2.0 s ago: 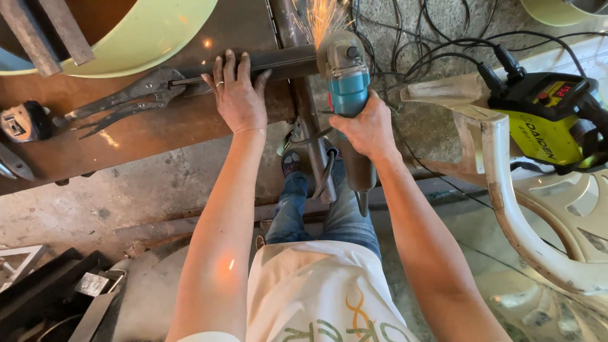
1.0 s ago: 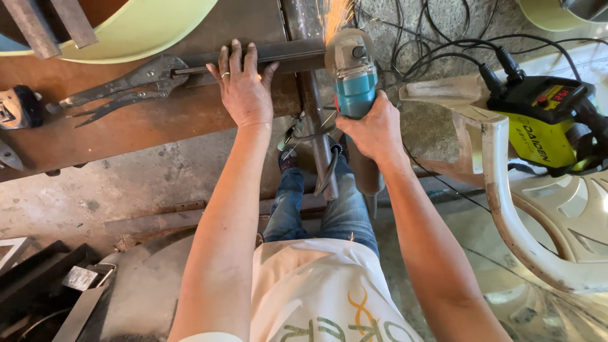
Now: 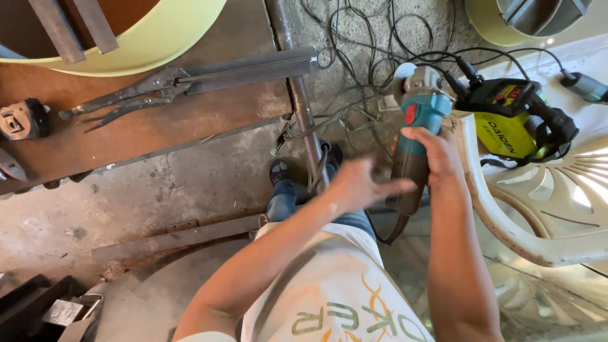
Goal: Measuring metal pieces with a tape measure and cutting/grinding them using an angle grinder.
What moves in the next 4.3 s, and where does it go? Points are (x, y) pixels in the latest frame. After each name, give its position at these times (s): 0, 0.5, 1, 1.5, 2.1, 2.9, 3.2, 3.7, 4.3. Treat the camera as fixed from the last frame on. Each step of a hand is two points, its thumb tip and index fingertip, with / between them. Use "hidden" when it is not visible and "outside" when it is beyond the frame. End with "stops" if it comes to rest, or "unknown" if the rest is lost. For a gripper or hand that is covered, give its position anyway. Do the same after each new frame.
teal angle grinder: (418, 133) (413, 117) (422, 106) (456, 116) (451, 113) (420, 127) (411, 76) (370, 48) (280, 54)
metal locking pliers: (133, 96) (133, 96) (133, 96) (133, 96) (133, 96) (138, 73) (112, 74) (129, 102) (129, 102)
large yellow metal ring with two crossbars: (95, 14) (95, 14) (95, 14) (95, 14) (95, 14) (95, 14) (95, 14) outside outside
left hand: (398, 176)/(371, 147) (429, 192)/(423, 192) (432, 172)/(428, 172) (443, 177)/(435, 176) (423, 182)/(394, 159) (109, 85)/(105, 67) (100, 97)/(88, 75) outside/(84, 8) (28, 17)/(55, 38)
right hand: (407, 133)/(407, 127) (398, 138)/(403, 118) (414, 115)/(406, 102) (464, 107)/(446, 106) (428, 122)/(438, 107) (406, 141)/(417, 119) (382, 101)/(409, 64) (354, 80)/(376, 39) (301, 81)/(291, 45)

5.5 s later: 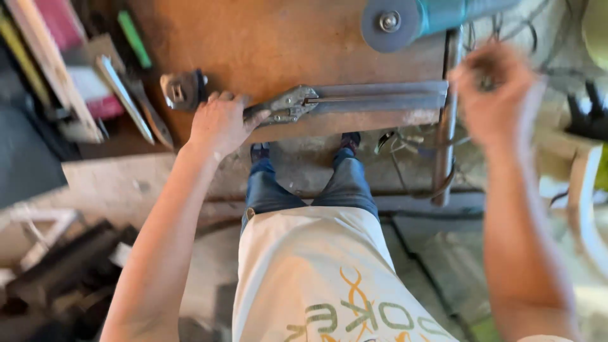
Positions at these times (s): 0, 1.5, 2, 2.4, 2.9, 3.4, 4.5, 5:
metal locking pliers: (271, 107) (297, 92) (298, 99) (294, 98) (280, 102) (355, 190) (417, 198) (398, 233)
steel angle bar pieces: (378, 97) (378, 97) (378, 97) (378, 97) (378, 97) (378, 97) (430, 129) (372, 181)
left hand: (263, 117)/(244, 100) (276, 104)/(286, 88) (278, 109)/(287, 93) (275, 106)/(283, 90) (259, 111)/(268, 95) (337, 190)/(333, 182) (392, 124)/(403, 117) (338, 162)/(362, 147)
right hand: (439, 83)/(450, 65) (294, 105)/(273, 93) (296, 112)/(270, 117) (295, 114)/(271, 131) (285, 131)/(274, 158) (352, 205)/(354, 184) (424, 228)/(415, 213) (408, 271)/(391, 257)

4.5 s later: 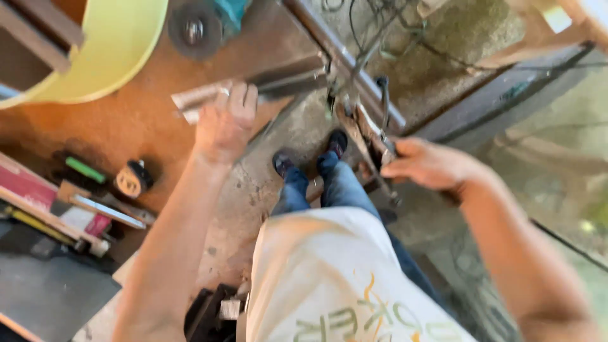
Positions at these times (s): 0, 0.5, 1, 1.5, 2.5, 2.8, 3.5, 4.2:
metal locking pliers: (369, 143) (324, 213) (280, 247) (288, 271) (184, 214) (210, 184) (223, 163) (162, 201)
steel angle bar pieces: (253, 87) outside hidden hidden hidden outside outside (265, 152)
left hand: (246, 108)/(249, 93) (114, 228)/(101, 201) outside outside outside outside outside (291, 132)/(275, 117)
right hand: (384, 174)/(368, 164) (317, 271)/(310, 258) outside/(269, 323) outside (133, 314)/(151, 299) (159, 280)/(171, 275) (171, 263)/(175, 255) (390, 220)/(384, 213)

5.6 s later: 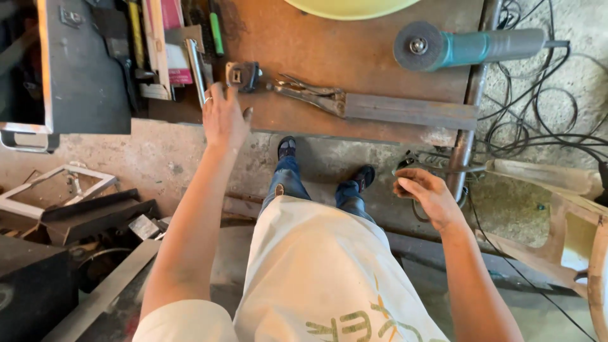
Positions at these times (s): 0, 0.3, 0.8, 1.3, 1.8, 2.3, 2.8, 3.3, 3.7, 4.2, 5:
tape measure: (242, 77) (236, 74) (222, 115) (215, 112) (254, 111) (264, 44) outside outside outside outside outside
left hand: (251, 114)/(235, 90) (246, 97)/(241, 58) (231, 102)/(243, 97) (225, 111)/(231, 109) (264, 124)/(266, 106) (281, 67)/(284, 48) outside outside outside outside outside
right hand: (404, 180)/(397, 175) (327, 134)/(326, 132) (272, 65)/(275, 64) (267, 84)/(270, 80) (290, 122)/(285, 121) (330, 69)/(333, 68) (376, 66)/(374, 70) (376, 105)/(373, 108) (368, 107)/(366, 114) (350, 114)/(347, 121) (338, 123)/(336, 129)

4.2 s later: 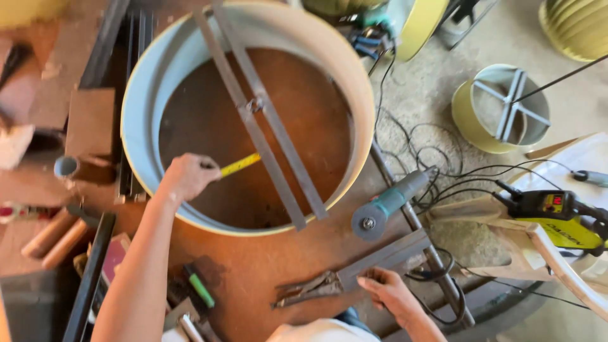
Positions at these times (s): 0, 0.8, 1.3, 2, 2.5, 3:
tape measure: (204, 173) (202, 164) (197, 201) (250, 267) (253, 268) (256, 266)
left hand: (219, 172)/(217, 170) (218, 169)/(214, 165) (211, 203)/(210, 187) (261, 269)/(256, 258) (264, 271)/(259, 258) (265, 270)/(261, 259)
right hand: (362, 278)/(360, 281) (355, 288)/(353, 291) (346, 280)/(345, 284) (341, 278)/(340, 280) (340, 278)/(338, 280) (340, 274)/(338, 275)

